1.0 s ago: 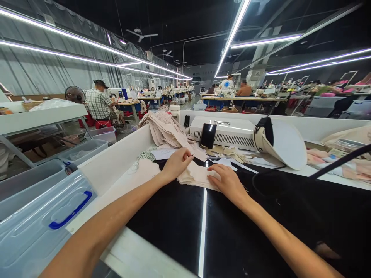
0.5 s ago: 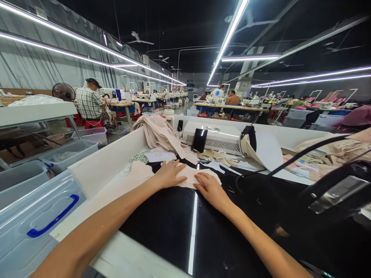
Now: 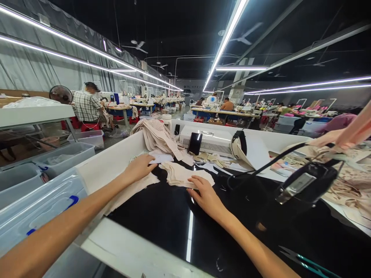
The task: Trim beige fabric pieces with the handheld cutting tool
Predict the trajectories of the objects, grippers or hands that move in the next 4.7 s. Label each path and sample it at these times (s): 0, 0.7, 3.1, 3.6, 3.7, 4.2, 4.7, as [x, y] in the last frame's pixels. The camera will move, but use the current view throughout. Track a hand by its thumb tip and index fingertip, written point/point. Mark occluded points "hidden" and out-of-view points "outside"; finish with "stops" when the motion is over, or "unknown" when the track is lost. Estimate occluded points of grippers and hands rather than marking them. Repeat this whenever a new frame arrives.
black handheld cutting tool: [301, 189] [301, 189] [301, 189] [301, 189] [301, 189] [301, 189] [259, 183]
beige fabric piece: hidden [127, 187] [186, 231] [194, 232] [195, 232] [199, 243] [206, 257]
left hand: [156, 165]/[156, 161] [137, 173]/[135, 171] [177, 227]/[170, 229] [191, 236]/[191, 230] [192, 237]/[193, 231] [200, 244]/[201, 242] [214, 247]/[215, 249]
right hand: [188, 188]/[186, 180] [182, 202]/[179, 199] [198, 238]/[198, 244] unknown

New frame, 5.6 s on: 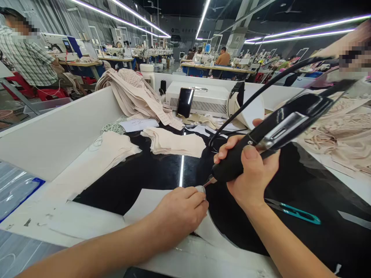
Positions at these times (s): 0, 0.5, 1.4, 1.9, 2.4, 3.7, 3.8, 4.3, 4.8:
beige fabric piece: [194, 220] [191, 221] [189, 220] [188, 219] [188, 219] [174, 205] [170, 199] [156, 193] [156, 194]
left hand: [202, 207]/[201, 210] [199, 206]/[204, 204] [203, 208]/[203, 200] [205, 208]/[203, 200] [203, 207]/[202, 201] [186, 194]/[187, 190] [181, 189]/[182, 184] [206, 218]/[206, 210] [204, 219]/[202, 215]
right hand: [239, 142]/[249, 130] [235, 146]/[246, 143] [236, 145]/[247, 144] [239, 143]/[253, 136] [232, 143]/[246, 141] [253, 148]/[267, 143] [258, 151]/[273, 147] [262, 169]/[279, 159] [256, 171]/[266, 161]

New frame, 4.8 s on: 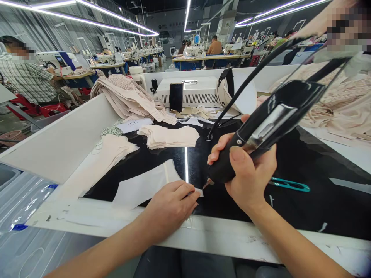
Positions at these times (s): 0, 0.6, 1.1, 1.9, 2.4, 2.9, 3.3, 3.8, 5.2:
black handheld cutting tool: [265, 130] [271, 125] [266, 130] [277, 134] [279, 136] [274, 141] [268, 137] [269, 141] [267, 140]
left hand: [199, 199]/[200, 197] [199, 199]/[201, 197] [198, 200]/[202, 195] [197, 200]/[202, 197] [191, 198]/[195, 193] [182, 203]/[191, 202] [185, 205]/[193, 202] [182, 204]/[193, 206] [191, 216]/[195, 208]
right hand: [226, 146]/[240, 138] [228, 145]/[245, 135] [223, 150]/[241, 140] [228, 155]/[243, 146] [228, 158]/[246, 146] [230, 159]/[242, 149] [226, 153]/[245, 136] [226, 156]/[245, 141] [222, 153]/[245, 144]

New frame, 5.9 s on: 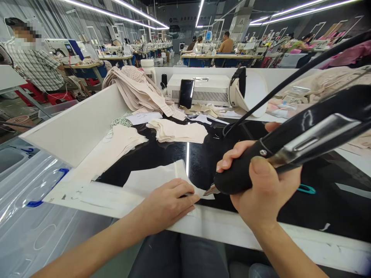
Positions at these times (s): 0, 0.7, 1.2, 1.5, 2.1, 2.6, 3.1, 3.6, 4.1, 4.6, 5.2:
black handheld cutting tool: [296, 141] [304, 144] [303, 139] [285, 122] [274, 126] [258, 129] [257, 135] [258, 137] [273, 130] [265, 132] [289, 145]
beige fabric piece: [164, 178] [163, 178] [174, 177] [181, 182] [174, 200] [172, 200] [172, 200] [172, 200] [180, 196] [178, 189] [180, 193]
left hand: [194, 206]/[200, 198] [195, 205]/[200, 199] [182, 190]/[187, 185] [175, 191]/[179, 192] [196, 188]/[207, 174] [195, 193]/[205, 177] [194, 192]/[210, 175] [195, 199]/[210, 176] [185, 193]/[185, 193] [173, 174]/[186, 176] [185, 175]/[189, 175]
right hand: [243, 153]/[262, 141] [252, 157]/[269, 142] [249, 149]/[266, 144] [249, 128]/[261, 129] [240, 132]/[247, 133] [227, 136]/[237, 136] [225, 143]/[233, 140] [223, 146]/[231, 140] [233, 142]/[242, 140] [227, 144]/[238, 138] [244, 159]/[258, 140]

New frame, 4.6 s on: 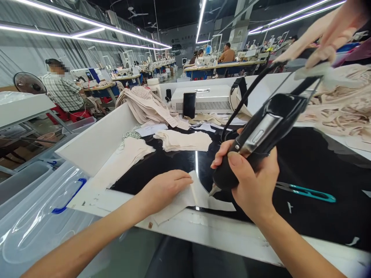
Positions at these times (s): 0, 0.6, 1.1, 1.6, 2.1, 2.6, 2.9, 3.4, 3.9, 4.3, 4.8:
black handheld cutting tool: [258, 139] [288, 151] [283, 149] [244, 127] [239, 128] [246, 133] [247, 132] [260, 133] [250, 137] [259, 141] [311, 146]
beige fabric piece: [185, 197] [188, 201] [192, 205] [191, 206] [188, 204] [188, 204] [188, 204] [193, 202] [193, 200] stops
left hand: [180, 182]/[193, 184] [192, 183]/[196, 183] [191, 186]/[196, 185] [191, 187]/[194, 187] [192, 184]/[194, 186] [191, 185]/[194, 186] [191, 185]/[195, 182] [200, 196]/[201, 196] [195, 197]/[202, 196] [194, 197]/[201, 197] [207, 202]/[210, 203]
right hand: [224, 152]/[237, 146] [240, 165]/[255, 146] [235, 153]/[253, 137] [208, 134]/[223, 132] [206, 135]/[217, 135] [212, 139]/[225, 138] [214, 138]/[226, 138] [222, 142]/[235, 142] [217, 146]/[229, 146] [222, 150]/[236, 148] [256, 156]/[271, 150]

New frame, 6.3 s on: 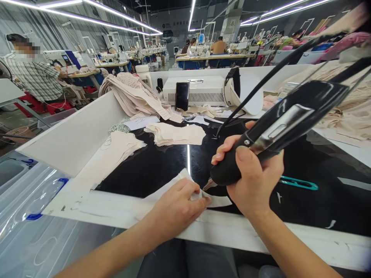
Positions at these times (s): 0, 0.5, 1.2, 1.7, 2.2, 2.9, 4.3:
black handheld cutting tool: [278, 130] [269, 131] [287, 114] stops
beige fabric piece: [181, 193] [186, 199] [191, 201] [183, 227] [179, 240] [178, 243] [173, 245]
teal thread snips: [297, 183] [297, 183] [272, 175] [284, 189] [207, 209] [196, 212] [196, 213]
left hand: [205, 202]/[209, 200] [189, 181]/[187, 181] [191, 181]/[184, 179] [203, 201]/[191, 200] [200, 212]/[190, 206] [200, 214]/[190, 211] [197, 220]/[188, 216]
right hand: [232, 145]/[245, 141] [227, 145]/[244, 137] [275, 179]/[265, 170] [282, 193]/[277, 191] [208, 213]/[196, 217] [198, 215]/[187, 224] [195, 218]/[192, 233]

